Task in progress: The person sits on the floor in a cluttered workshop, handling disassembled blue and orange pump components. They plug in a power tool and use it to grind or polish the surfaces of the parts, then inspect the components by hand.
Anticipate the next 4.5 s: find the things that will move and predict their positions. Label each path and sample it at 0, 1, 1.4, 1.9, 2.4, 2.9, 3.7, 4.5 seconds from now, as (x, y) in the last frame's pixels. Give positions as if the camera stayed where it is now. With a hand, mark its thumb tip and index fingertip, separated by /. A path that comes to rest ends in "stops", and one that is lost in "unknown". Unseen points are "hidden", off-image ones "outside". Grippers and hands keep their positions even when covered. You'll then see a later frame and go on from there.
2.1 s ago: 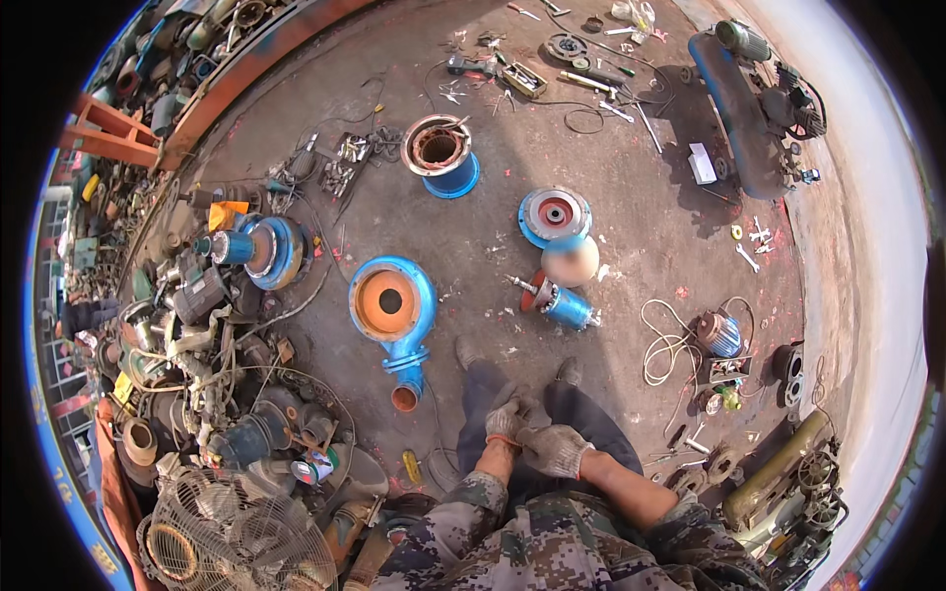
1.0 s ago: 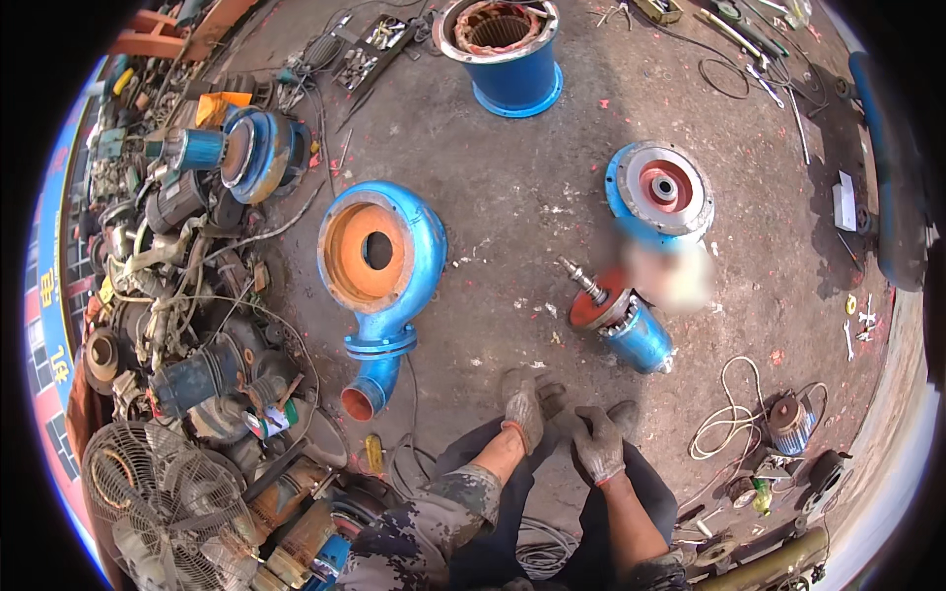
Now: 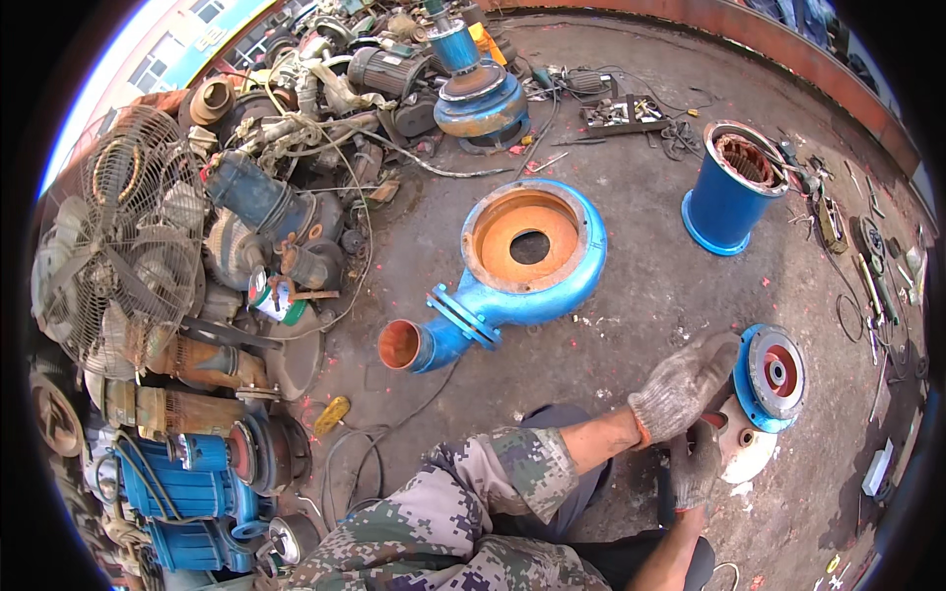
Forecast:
blue pump casing with orange interior: (529, 253) (533, 248) (552, 272) (579, 329) stops
left hand: (714, 370)/(725, 339) (608, 268)/(576, 253) (603, 328)/(580, 301) (579, 349)/(560, 323) (602, 363)/(610, 356) (607, 380)/(626, 353) (657, 347)/(655, 305) (619, 314)/(631, 276)

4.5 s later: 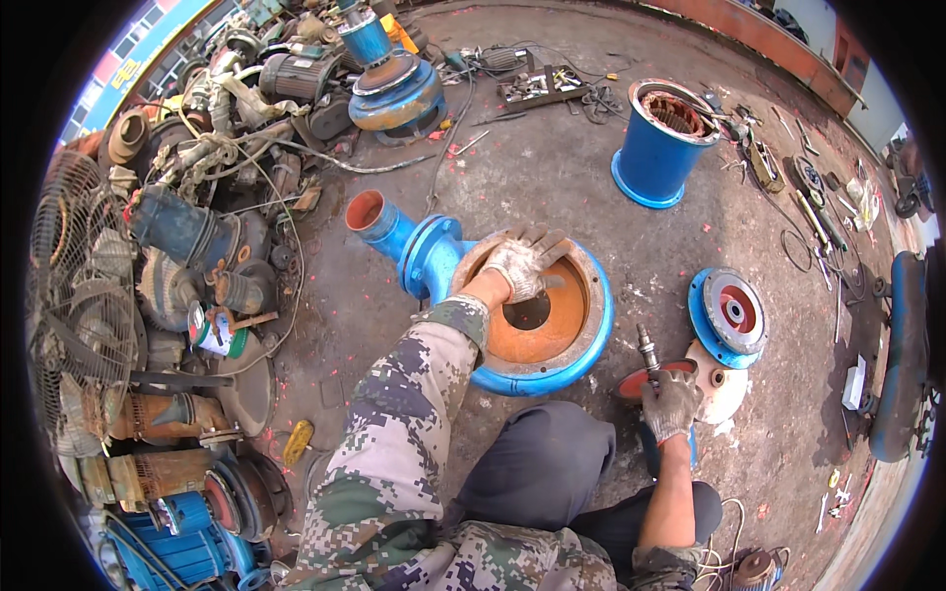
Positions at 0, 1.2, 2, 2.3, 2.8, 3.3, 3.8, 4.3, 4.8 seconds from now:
blue pump casing with orange interior: (528, 310) (528, 310) (518, 316) (514, 306) (507, 300) (504, 306) (517, 307) stops
left hand: (559, 283)/(564, 243) (402, 215)/(384, 191) (359, 253)/(347, 246) (336, 328)/(323, 313) (336, 336)/(323, 323) (286, 332)/(289, 318) (393, 406)/(388, 394) (367, 387)/(358, 379) (535, 356)/(539, 328)
right hand: (647, 385)/(657, 382) (619, 393)/(627, 375) (574, 357)/(606, 338) (578, 305)/(596, 289) (581, 288)/(594, 278) (580, 306)/(597, 290) (662, 415)/(673, 379) (660, 450)/(687, 432) (659, 448)/(687, 431)

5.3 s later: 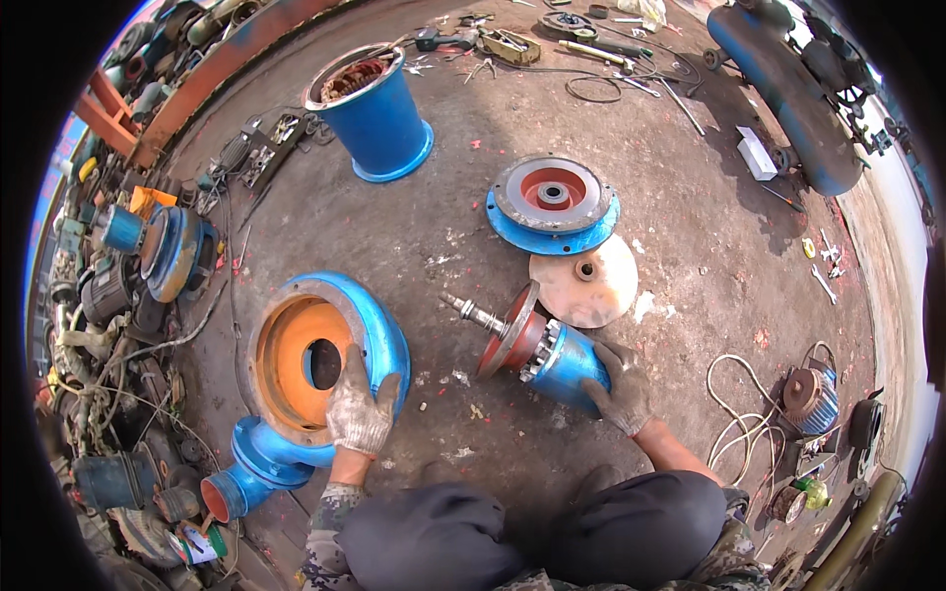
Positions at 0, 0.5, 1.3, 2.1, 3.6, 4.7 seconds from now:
right hand: (587, 381)/(600, 346) (566, 267)/(565, 227) (607, 313)/(615, 307) (588, 353)/(594, 342) (593, 351)/(599, 341) (576, 384)/(586, 334)

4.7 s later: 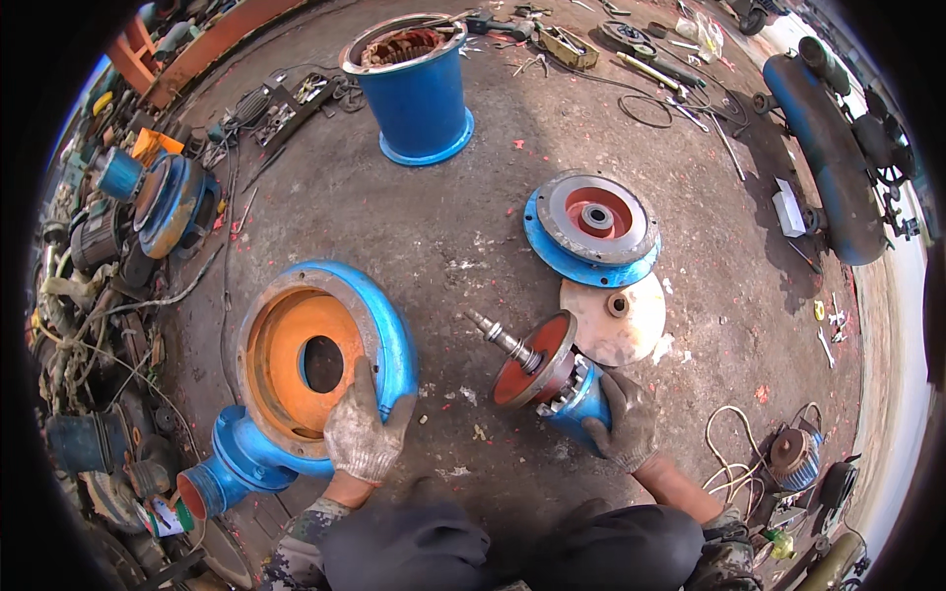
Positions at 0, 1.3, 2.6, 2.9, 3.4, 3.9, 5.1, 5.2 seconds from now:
left hand: (404, 402)/(360, 359) outside/(360, 584) outside outside outside outside outside outside
right hand: (588, 424)/(608, 376) outside/(676, 583) (844, 550)/(845, 550) (900, 386)/(908, 385) (871, 252)/(878, 267) (877, 165)/(883, 197) (888, 301)/(892, 305) (880, 323)/(882, 312)

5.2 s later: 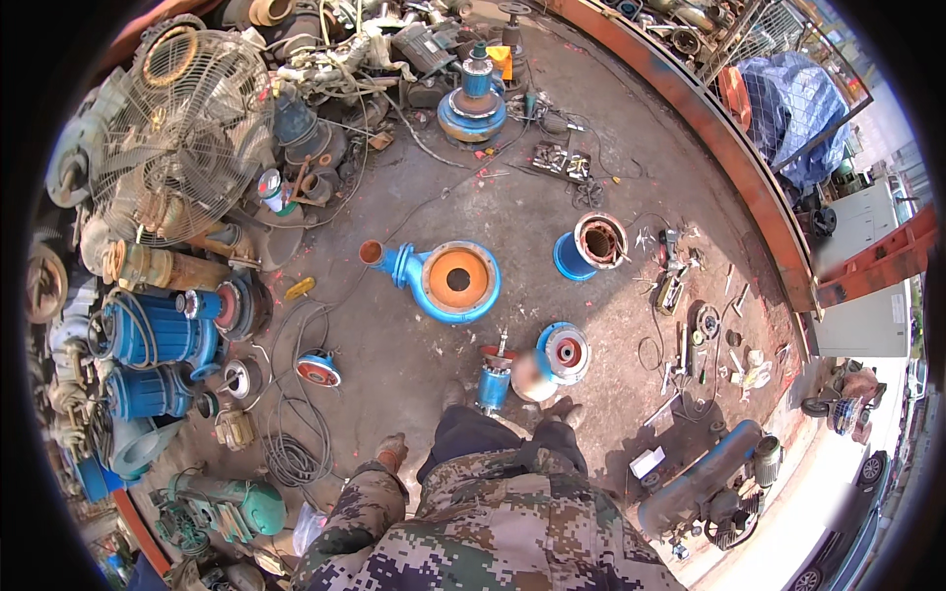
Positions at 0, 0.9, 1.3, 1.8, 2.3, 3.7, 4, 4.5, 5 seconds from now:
left hand: (404, 430)/(406, 439) (510, 410)/(495, 415) (566, 350)/(557, 354) (651, 246)/(646, 258) (620, 321)/(623, 326) (585, 170)/(588, 178) (590, 184)/(595, 193) (528, 140)/(518, 144) (528, 116)/(523, 121)
right hand: (589, 499)/(595, 499) (662, 449)/(656, 449) (686, 423)/(682, 423) (745, 344)/(745, 347) (726, 234)/(723, 237) (685, 137)/(685, 145) (679, 130)/(679, 136) (656, 164)/(651, 167) (647, 170)/(640, 177)

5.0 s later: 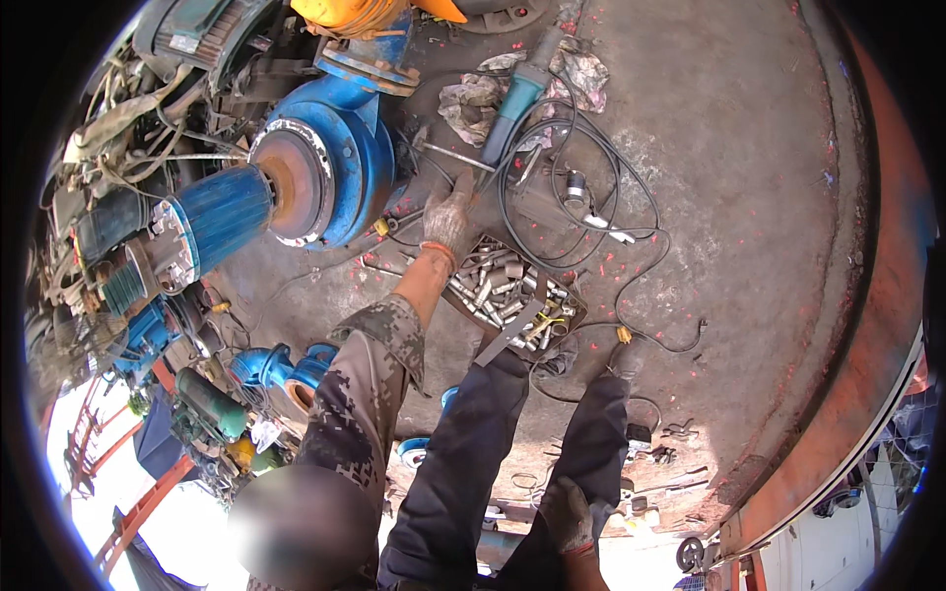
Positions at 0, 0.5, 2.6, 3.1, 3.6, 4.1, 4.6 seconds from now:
wire brush tool with long black cable: (559, 192) (549, 191) (377, 473) (378, 567) (432, 551) (439, 565) outside
left hand: (462, 182)/(460, 175) (477, 193)/(467, 185) (352, 485)/(371, 493) (400, 563)/(400, 549) (455, 574)/(446, 561) outside outside
right hand: (571, 493)/(558, 482) (585, 465)/(574, 454) (707, 472)/(708, 429) unknown

